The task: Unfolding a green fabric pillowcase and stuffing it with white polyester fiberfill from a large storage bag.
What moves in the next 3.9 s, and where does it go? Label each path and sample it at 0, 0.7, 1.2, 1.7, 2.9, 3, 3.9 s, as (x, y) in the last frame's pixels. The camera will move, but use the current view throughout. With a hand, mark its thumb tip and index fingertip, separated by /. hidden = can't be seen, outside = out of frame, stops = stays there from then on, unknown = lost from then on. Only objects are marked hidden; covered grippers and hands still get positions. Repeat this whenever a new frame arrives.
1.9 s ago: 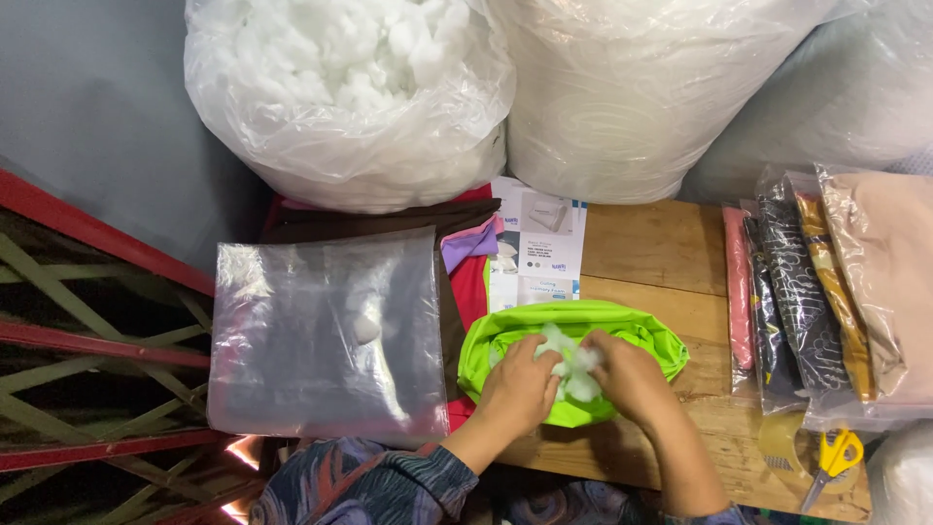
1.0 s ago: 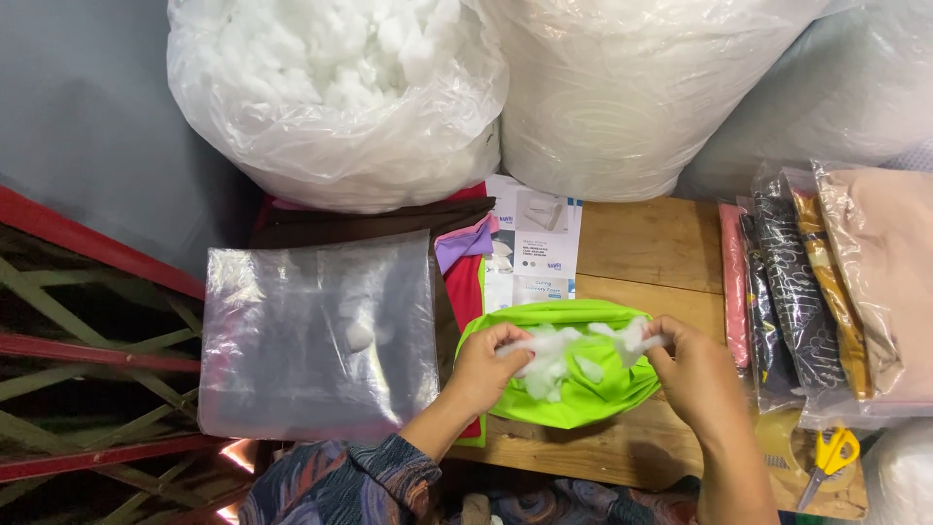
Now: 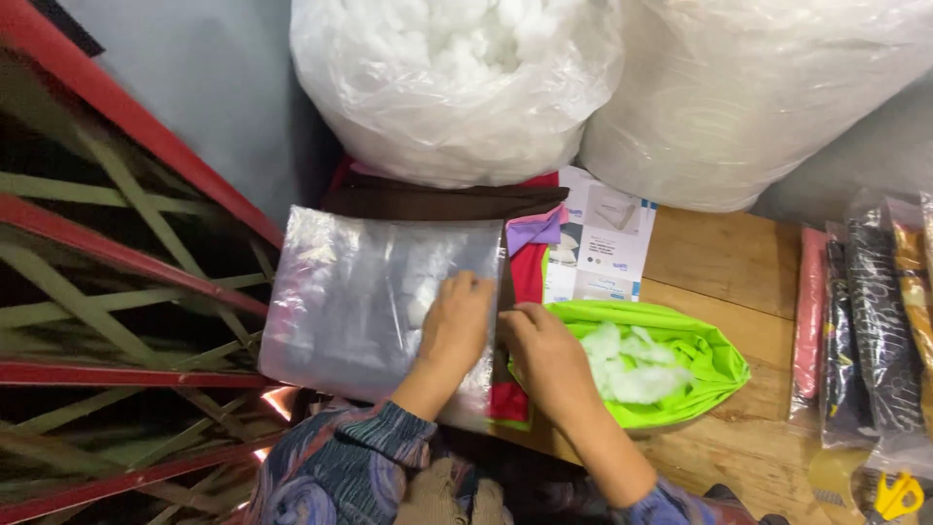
flat clear plastic bag: (382, 314) (411, 322) stops
small white fiberfill tuft: (420, 309) (549, 351) (583, 247) hidden hidden hidden hidden
white fiberfill clump: hidden hidden hidden hidden outside (489, 10) (589, 130)
left hand: (477, 307)/(488, 296) (533, 340)/(549, 335) (563, 247)/(583, 234) (448, 15)/outside (463, 11)/(476, 2) (457, 31)/outside (556, 138)/(539, 60)
right hand: (510, 336)/(500, 319) (564, 352)/(566, 346) (578, 259)/(586, 236) (488, 1)/outside (486, 4)/outside (480, 42)/outside (578, 151)/(599, 129)

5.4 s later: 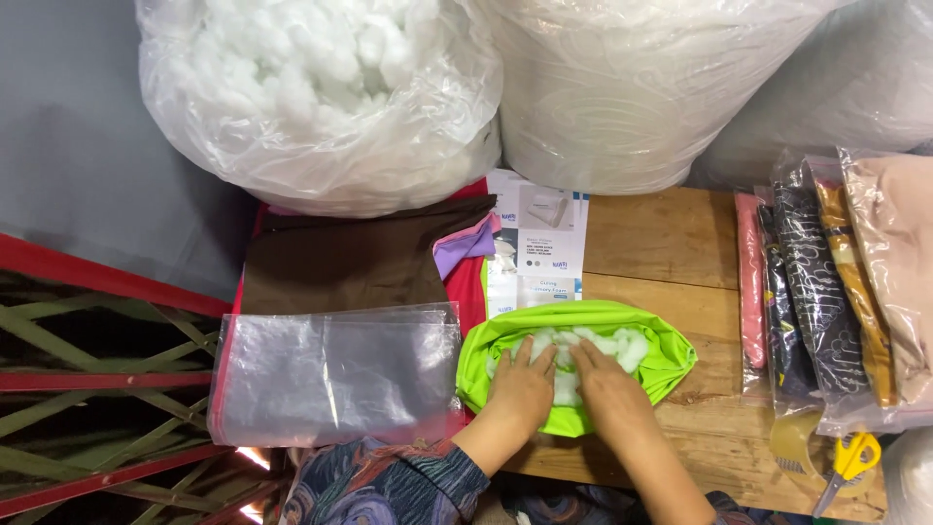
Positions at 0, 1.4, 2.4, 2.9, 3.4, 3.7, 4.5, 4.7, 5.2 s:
green fabric pillowcase: (574, 362) (574, 362) (574, 362) (574, 362) (574, 362) (578, 369) (574, 362) (570, 355) (566, 344)
white fiberfill clump: hidden outside (566, 360) (563, 358) (560, 364) (557, 365) (563, 365) (574, 363) (585, 362)
left hand: (543, 393)/(554, 362) outside (578, 368)/(564, 342) (543, 358)/(553, 337) (540, 357)/(531, 364) (496, 372)/(513, 367) (507, 394)/(523, 365) (534, 367)/(531, 357) (558, 403)/(579, 383)
right hand: (596, 392)/(575, 347) outside (577, 376)/(570, 343) (589, 357)/(584, 330) (583, 364)/(581, 353) (592, 359)/(596, 350) (585, 377)/(581, 336) (620, 364)/(616, 328) (636, 362)/(634, 330)

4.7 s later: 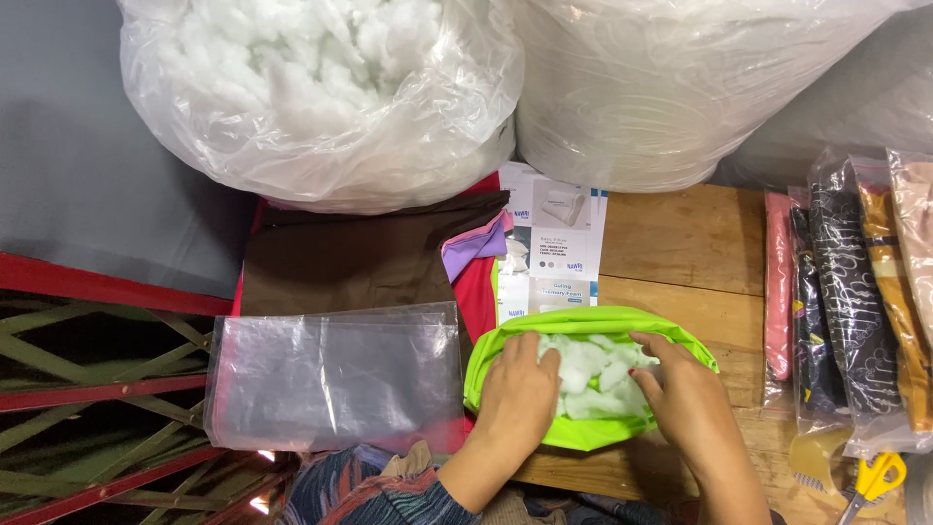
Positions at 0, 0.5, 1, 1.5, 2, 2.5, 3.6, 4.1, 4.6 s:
green fabric pillowcase: (589, 373) (591, 375) (403, 368) stops
white fiberfill clump: (589, 372) (599, 370) (583, 361) (550, 376) stops
left hand: (546, 375)/(543, 364) (570, 412)/(592, 391) (601, 426)/(586, 380) (480, 277)/(464, 211) outside outside outside outside (361, 1)/outside
right hand: (637, 374)/(633, 336) (654, 374)/(653, 339) (607, 418)/(585, 352) (545, 306)/(541, 233) (379, 21)/outside outside outside outside outside

